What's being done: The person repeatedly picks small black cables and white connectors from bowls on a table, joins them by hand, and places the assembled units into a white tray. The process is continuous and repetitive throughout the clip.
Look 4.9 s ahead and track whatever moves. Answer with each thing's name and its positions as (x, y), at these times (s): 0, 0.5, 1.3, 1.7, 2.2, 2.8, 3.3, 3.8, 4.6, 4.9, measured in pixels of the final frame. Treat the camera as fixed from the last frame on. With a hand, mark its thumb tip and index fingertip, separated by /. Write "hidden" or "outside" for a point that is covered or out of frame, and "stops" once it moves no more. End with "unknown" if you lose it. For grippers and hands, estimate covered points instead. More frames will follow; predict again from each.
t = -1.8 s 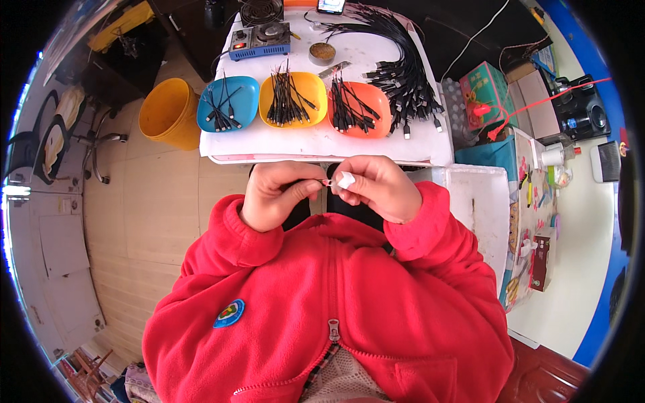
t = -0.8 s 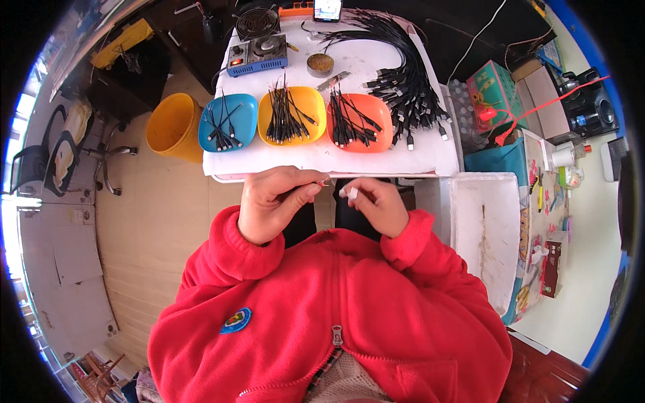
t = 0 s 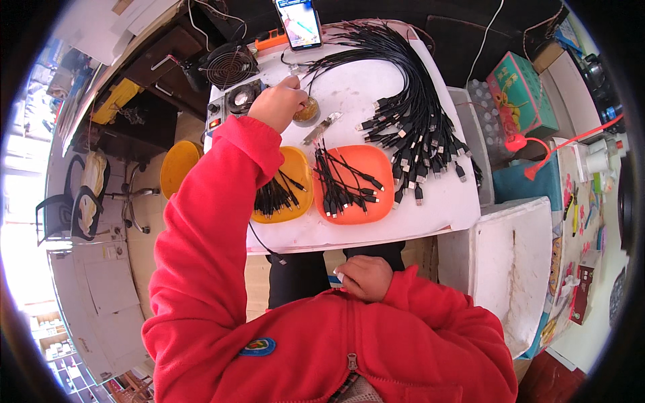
black multi-head USB cable assembly: (256, 236) (261, 242) (228, 247) (228, 247) (223, 241) (196, 212) (356, 348) (552, 366) hidden hidden
left hand: (300, 106)/(301, 104) (301, 107)/(304, 107) (223, 108)/(222, 103) (230, 103)/(231, 96) (231, 97)/(231, 97) (200, 224)/(190, 218) (353, 369)/(350, 379) (312, 370)/(296, 356) (213, 176)/(207, 176) (217, 171)/(214, 174)
right hand: (343, 278)/(341, 272) (345, 278)/(343, 271) (344, 273)/(342, 268) (345, 273)/(342, 268) (346, 274)/(343, 269) (331, 270)/(327, 259) (326, 354)/(308, 335) (534, 379)/(530, 357) (495, 242)/(494, 256) (429, 238)/(434, 236)

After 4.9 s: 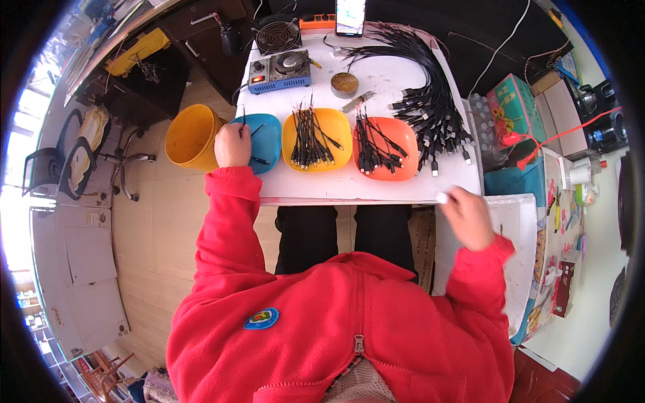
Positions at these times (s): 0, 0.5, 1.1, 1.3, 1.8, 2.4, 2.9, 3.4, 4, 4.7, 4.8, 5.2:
short black connector cable: (243, 125) (228, 118) (219, 126) (292, 179) (339, 221) (341, 243) (362, 233) (359, 217) (343, 181) (346, 209) (354, 211) (355, 221)
short black connector cable: hidden hidden (318, 134) (306, 195) (342, 219) (344, 243) (365, 233) (361, 217) (345, 181) (349, 211) (356, 214) (356, 224)
short black connector cable: hidden hidden hidden hidden hidden hidden hidden hidden (380, 133) (375, 193) (366, 204) (362, 217)
left hand: (247, 125)/(242, 129) (231, 121)/(228, 118) (221, 126)/(225, 121) (278, 149)/(284, 149) (336, 190)/(346, 188) (349, 207)/(358, 207) (354, 228)/(364, 236) (352, 219)/(362, 216) (340, 184)/(348, 181) (341, 178)/(351, 172) (347, 181)/(358, 172) (353, 195)/(364, 184)
right hand: (445, 201)/(447, 201) (320, 122)/(324, 123) (319, 115)/(322, 111) (314, 165)/(312, 159) (352, 198)/(351, 190) (375, 213)/(375, 204) (378, 231)/(371, 212) (373, 207)/(368, 204) (387, 142)/(394, 146) (373, 182)/(373, 179) (366, 203)/(365, 200) (363, 219)/(364, 216)

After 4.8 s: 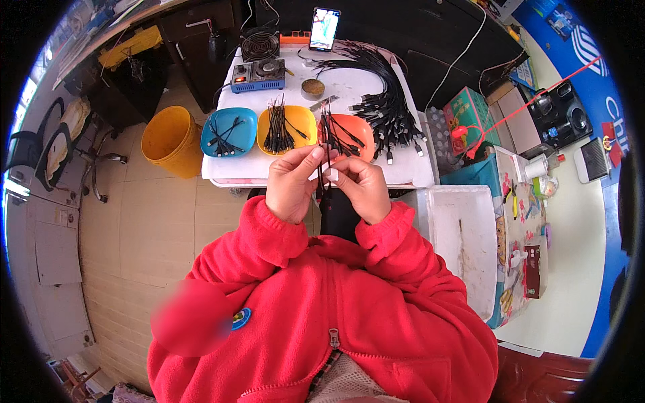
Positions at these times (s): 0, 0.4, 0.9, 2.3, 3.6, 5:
short black connector cable: (319, 179) (320, 188) (335, 176) (327, 174) (312, 184) (351, 185)
short black connector cable: (321, 181) (321, 190) (337, 176) hidden (314, 186) hidden
short black connector cable: (330, 175) (327, 184) (339, 175) hidden (317, 184) hidden
long black USB cable: hidden hidden hidden hidden (305, 206) (325, 242)
left hand: (314, 152)/(323, 146) (319, 163)/(328, 155) (333, 178)/(338, 174) (325, 176)/(331, 182) (314, 143)/(324, 152) (343, 186)/(354, 193)
right hand: (329, 174)/(328, 173) (327, 187)/(328, 185) (350, 173)/(348, 166) (399, 97)/(404, 100) (312, 219)/(313, 210) (364, 184)/(367, 180)

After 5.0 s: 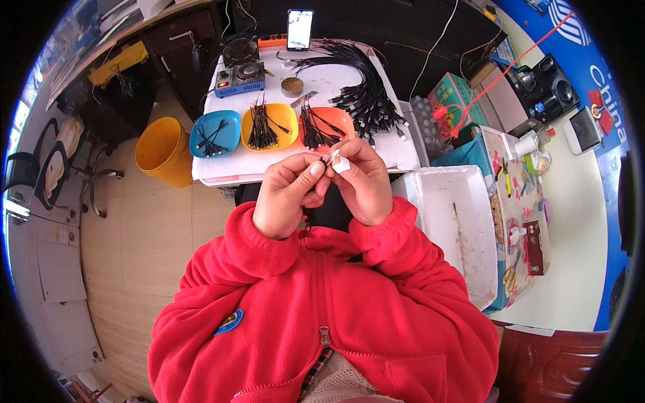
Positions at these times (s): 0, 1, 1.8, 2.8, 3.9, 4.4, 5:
short black connector cable: (326, 164) (329, 183) (318, 175) (312, 187) (322, 187) (326, 192) (320, 205)
left hand: (317, 165)/(329, 172) (322, 184)/(333, 189) (314, 179)/(325, 182) (307, 190)/(312, 199) (315, 196)/(318, 188) (320, 198)/(324, 199) (311, 207)/(321, 210)
right hand: (338, 162)/(340, 158) (333, 171)/(324, 160) (321, 168)/(327, 140) (332, 191)/(322, 177) (333, 188)/(333, 186) (338, 195)/(336, 185) (336, 203)/(332, 188)

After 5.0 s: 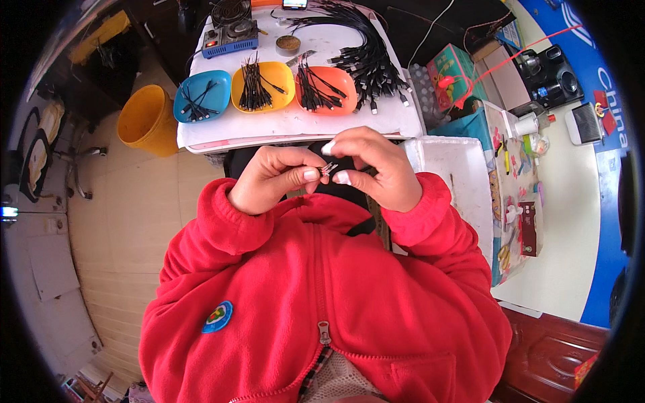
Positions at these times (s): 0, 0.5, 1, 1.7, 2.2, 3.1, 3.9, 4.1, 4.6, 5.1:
short black connector cable: (324, 171) (322, 178) (317, 180) (330, 175) (327, 175) (325, 171) (306, 202) (308, 209) (332, 180) (331, 173)
right hand: (342, 170)/(339, 153) (338, 178)/(337, 164) (351, 164)/(347, 145) (338, 168)/(330, 176) (341, 177)/(340, 170) (345, 171)/(345, 161) (346, 177)/(346, 167) (343, 179)/(344, 174) (343, 177)/(345, 168) (342, 178)/(339, 168)

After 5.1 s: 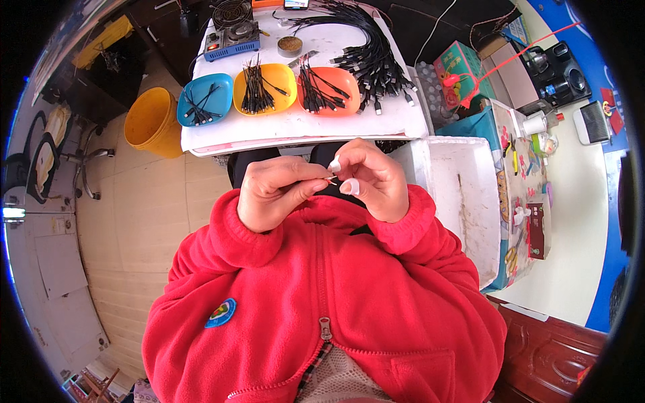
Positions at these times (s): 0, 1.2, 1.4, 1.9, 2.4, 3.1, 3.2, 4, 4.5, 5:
short black connector cable: (330, 178) hidden hidden hidden hidden hidden hidden outside (507, 172) hidden
long black USB cable: hidden (237, 145) (234, 146) (235, 143) (217, 142) (205, 155) (205, 155) (288, 87) (504, 179) hidden
left hand: (322, 186)/(327, 178) (284, 47)/(285, 45) (283, 48)/(284, 47) (285, 44)/(284, 44) (228, 34)/(229, 30) stops
right hand: (340, 183)/(338, 173) (315, 185)/(316, 184) (315, 187)/(317, 185) (316, 186)/(318, 184) (311, 184)/(314, 183) (312, 186)/(316, 183) (311, 186)/(315, 183) (327, 133)/(326, 84) (498, 197)/(500, 192) (449, 171)/(450, 176)

